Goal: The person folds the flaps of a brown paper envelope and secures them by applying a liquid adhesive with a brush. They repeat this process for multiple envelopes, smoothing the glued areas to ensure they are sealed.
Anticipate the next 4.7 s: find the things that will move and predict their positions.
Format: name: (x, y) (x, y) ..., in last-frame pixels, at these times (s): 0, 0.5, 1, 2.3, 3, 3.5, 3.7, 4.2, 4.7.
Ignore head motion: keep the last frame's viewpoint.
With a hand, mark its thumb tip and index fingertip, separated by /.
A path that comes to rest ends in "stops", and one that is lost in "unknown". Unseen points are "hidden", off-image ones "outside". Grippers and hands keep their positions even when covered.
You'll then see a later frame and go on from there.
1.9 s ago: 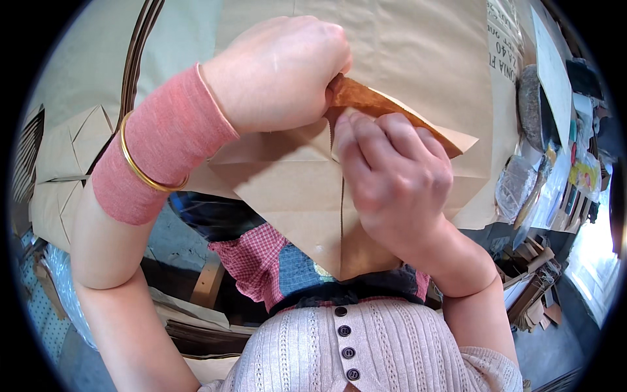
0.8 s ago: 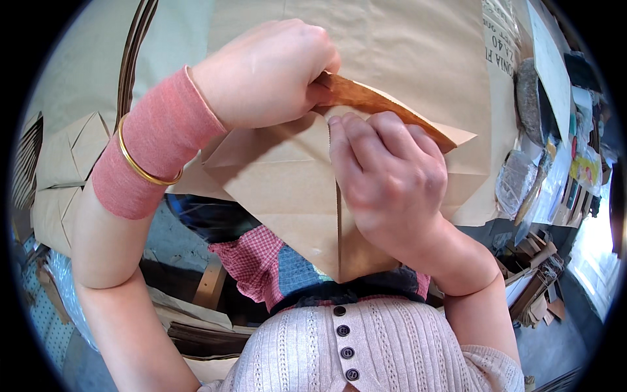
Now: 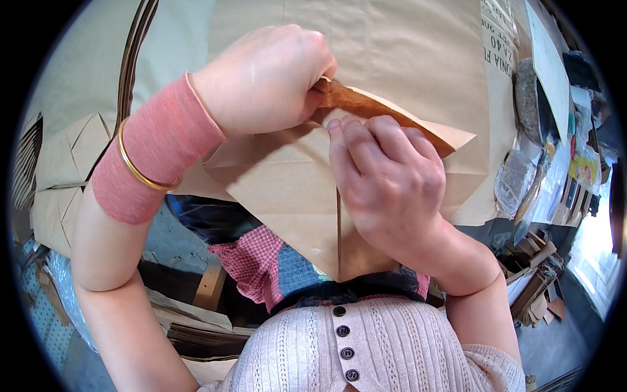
brown paper envelope: (351, 108) (350, 108) (353, 110) (373, 84) (376, 68) (379, 58) (390, 46) (393, 20) (395, 21)
wooden-handled glue brush: (536, 179) (536, 179) (536, 179) (536, 179) (536, 179) (536, 179) (536, 179) (555, 142) (561, 159)
left hand: (313, 95)/(310, 90) (319, 103)/(310, 96) (311, 93)/(310, 85) (335, 166)/(331, 162) (272, 146)/(301, 102) (305, 145)/(305, 118) (306, 186)/(305, 150) (271, 205)/(278, 141) (282, 208)/(295, 94)
right hand: (349, 159)/(349, 131) (352, 167)/(343, 131) (348, 178)/(345, 145) (398, 218)/(414, 156) (457, 171)/(437, 139) (434, 138)/(441, 134) (514, 185)/(521, 168) (555, 141)/(554, 138) (560, 165)/(559, 152)

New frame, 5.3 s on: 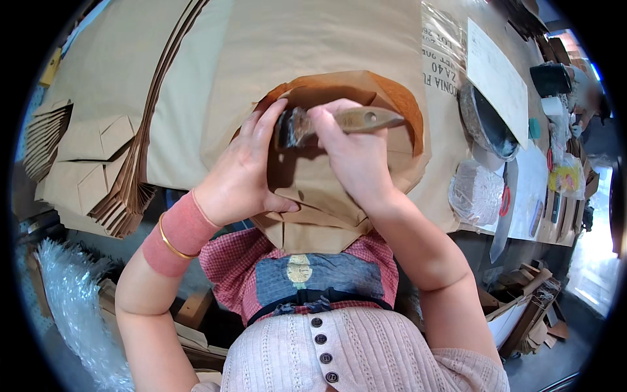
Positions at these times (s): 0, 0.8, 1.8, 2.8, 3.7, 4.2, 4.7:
brown paper envelope: (318, 88) (314, 97) (318, 109) (313, 110) (317, 106) (321, 119) (318, 114)
wooden-handled glue brush: (335, 122) (409, 176) (323, 146) (372, 98) (379, 231) (350, 260) (299, 245)
left hand: (289, 204)/(283, 97) (269, 202)/(264, 160) (276, 132)/(263, 126) (254, 134)/(245, 100) (286, 150)/(290, 108) (292, 144)/(292, 103) (288, 132)/(293, 112)
right hand: (316, 112)/(313, 119) (410, 180)/(400, 162) (320, 143)/(319, 152) (406, 113)/(384, 97) (383, 228)/(376, 218) (350, 261)/(345, 249) (311, 243)/(299, 231)

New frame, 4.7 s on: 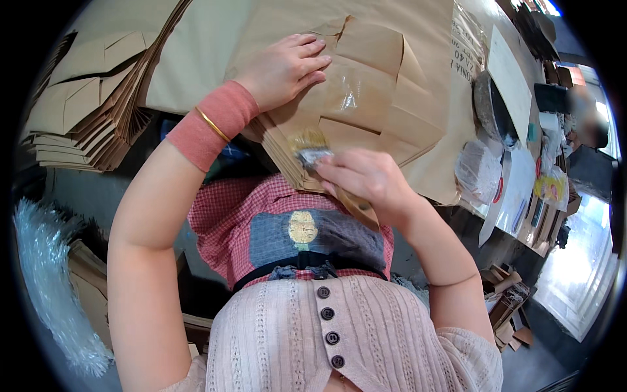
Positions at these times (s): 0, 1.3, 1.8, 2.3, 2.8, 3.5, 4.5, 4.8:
brown paper envelope: (353, 64) (358, 38) (356, 16) (352, 12) (385, 31) (356, 47) (356, 60) (360, 50)
wooden-handled glue brush: (333, 178) (429, 57) (356, 29) (366, 22) (498, 166) stops
left hand: (318, 75)/(326, 57) (308, 81)/(321, 63) (316, 86)/(306, 68) (315, 82)/(304, 67) (295, 75)/(291, 65) (278, 68)/(287, 60) (270, 157)/(291, 128) (284, 114)/(281, 104)
right hand: (332, 187)/(323, 171) (419, 52)/(418, 55) (347, 23)/(350, 31) (364, 11)/(368, 19) (494, 175)/(499, 159) (412, 123)/(404, 108) (379, 181)/(391, 160) (402, 146)/(407, 145)

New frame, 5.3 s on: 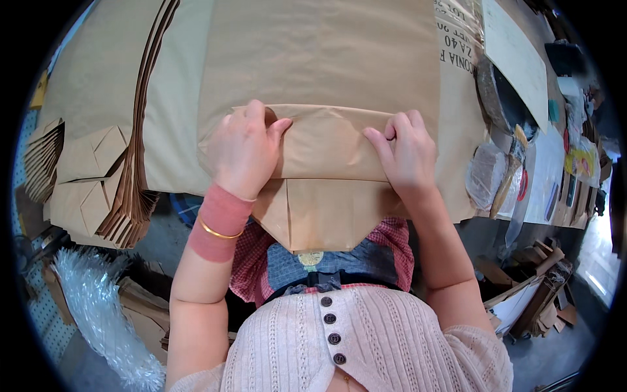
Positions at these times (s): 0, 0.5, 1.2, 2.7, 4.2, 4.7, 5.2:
brown paper envelope: (318, 83) (326, 69) (104, 75) stops
brown paper envelope: (321, 216) (321, 216) (321, 216) (317, 77) (324, 88) (286, 78) (282, 75)
left hand: (282, 121)/(263, 127) (305, 173)/(303, 112) (175, 82)/(173, 70) (296, 171)/(299, 114) (255, 97)/(270, 88) (266, 99)/(270, 95) (267, 106)/(271, 102)
right hand: (372, 128)/(389, 135) (319, 181)/(331, 121) (376, 137)/(370, 112) (328, 174)/(328, 116) (275, 109)/(281, 111) (327, 126)/(323, 115) (326, 114)/(318, 97)

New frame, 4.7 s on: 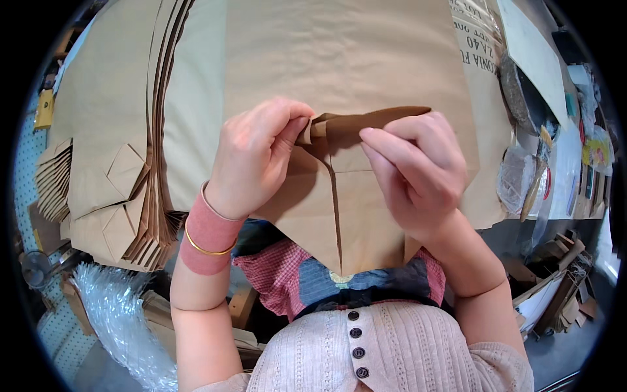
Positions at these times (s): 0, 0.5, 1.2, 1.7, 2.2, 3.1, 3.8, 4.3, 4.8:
brown paper envelope: (343, 106) (339, 104) (342, 103) (344, 100) (347, 101) (346, 100) (327, 102) (317, 104) (317, 104)
left hand: (300, 118)/(305, 114) (303, 126)/(307, 121) (305, 128)/(310, 122) (304, 128)/(309, 119) (302, 127)/(309, 118) (306, 128)/(310, 121) (300, 135)/(312, 118) (308, 141)/(311, 125) (308, 140)/(324, 120)
right hand: (369, 147)/(368, 137) (368, 134)/(361, 118) (360, 139)/(361, 118) (385, 136)/(382, 111) (384, 136)/(378, 111) (376, 129)/(376, 111) (337, 129)/(342, 123) (336, 126)/(337, 124) (342, 127)/(343, 135)

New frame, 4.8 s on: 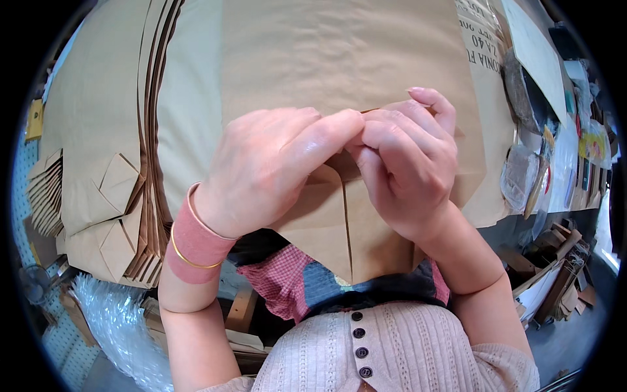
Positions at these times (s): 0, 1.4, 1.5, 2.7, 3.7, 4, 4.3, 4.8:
left hand: (322, 147)/(342, 127) (318, 131)/(335, 126) (320, 130)/(337, 126) (325, 125)/(336, 121) (326, 130)/(330, 133) (321, 130)/(327, 134) (327, 132)/(327, 135) (330, 133)/(330, 134)
right hand: (359, 133)/(362, 143) (348, 157)/(346, 145) (349, 153)/(351, 148) (353, 138)/(361, 124) (352, 149)/(356, 142) (352, 154)/(355, 140) (353, 160)/(355, 146) (358, 164)/(357, 145)

